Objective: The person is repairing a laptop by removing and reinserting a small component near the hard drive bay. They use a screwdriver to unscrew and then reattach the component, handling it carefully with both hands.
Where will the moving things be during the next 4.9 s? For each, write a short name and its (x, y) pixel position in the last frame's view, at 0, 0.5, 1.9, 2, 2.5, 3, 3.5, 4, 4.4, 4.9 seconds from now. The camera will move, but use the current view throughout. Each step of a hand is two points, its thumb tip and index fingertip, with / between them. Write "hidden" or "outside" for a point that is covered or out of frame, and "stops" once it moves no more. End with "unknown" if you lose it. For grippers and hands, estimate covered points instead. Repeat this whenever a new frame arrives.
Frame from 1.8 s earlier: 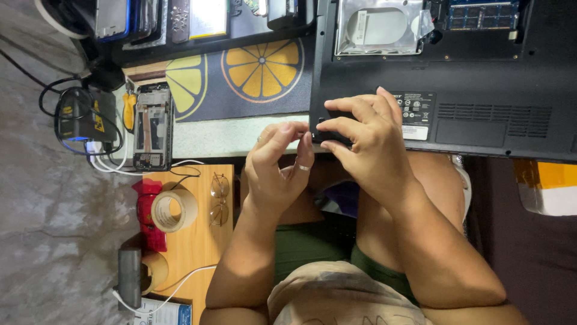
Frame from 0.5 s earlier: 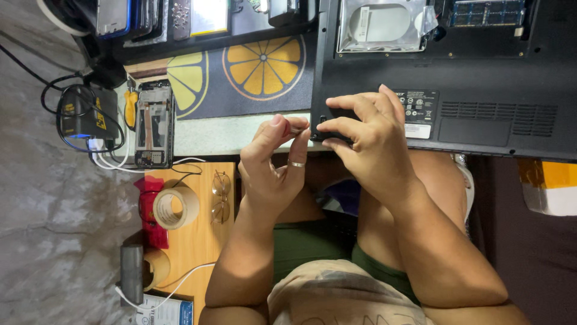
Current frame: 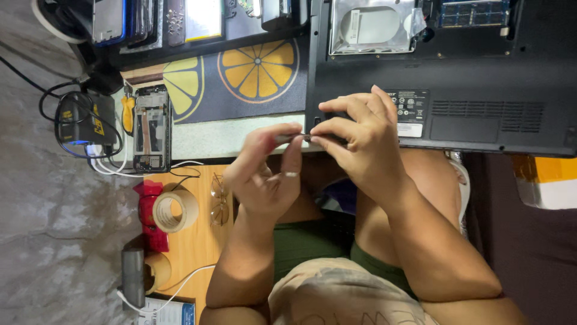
precision screwdriver with red cap: (285, 138) (294, 98) outside outside outside outside outside outside outside outside
left hand: (297, 139)/(269, 126) (307, 107)/(242, 94) outside outside outside outside outside outside outside outside

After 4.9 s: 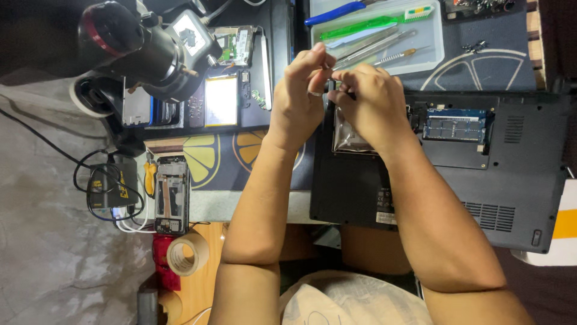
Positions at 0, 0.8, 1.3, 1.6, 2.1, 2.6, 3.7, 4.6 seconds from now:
precision screwdriver with red cap: (326, 66) (332, 70) (323, 61) (324, 61) (319, 63) (320, 66) (310, 62) (331, 121)
left hand: (326, 72)/(319, 47) (330, 71)/(324, 52) (332, 63)/(316, 33) (334, 65)/(317, 35) (328, 66)/(313, 39) (326, 65)/(312, 41) (321, 64)/(293, 41) (333, 120)/(298, 99)
right hand: (330, 96)/(336, 79) (330, 95)/(333, 82) (337, 85)/(335, 77) (337, 83)/(334, 75) (334, 84)/(334, 78) (333, 84)/(332, 77) (329, 85)/(332, 71) (477, 26)/(482, 14)

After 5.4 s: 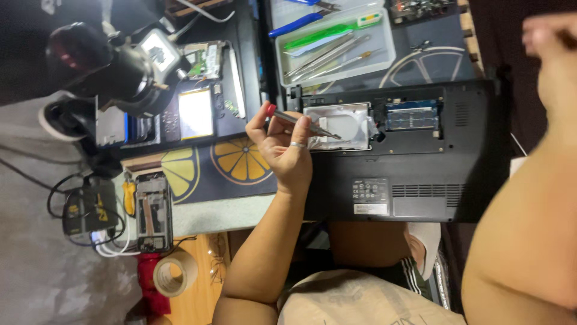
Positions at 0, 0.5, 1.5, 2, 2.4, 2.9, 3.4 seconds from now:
precision screwdriver with red cap: (303, 124) (440, 54) hidden hidden hidden hidden hidden
left hand: (304, 120)/(270, 103) (456, 66)/(430, 31) (533, 78)/outside (544, 79)/outside (545, 76)/outside (536, 52)/outside (531, 45)/(560, 5)
right hand: (527, 33)/(521, 27) (506, 84)/(510, 62) (509, 89)/(507, 65) (527, 71)/(514, 62) (524, 75)/(517, 62) (502, 74)/(501, 63) (508, 78)/(505, 59)

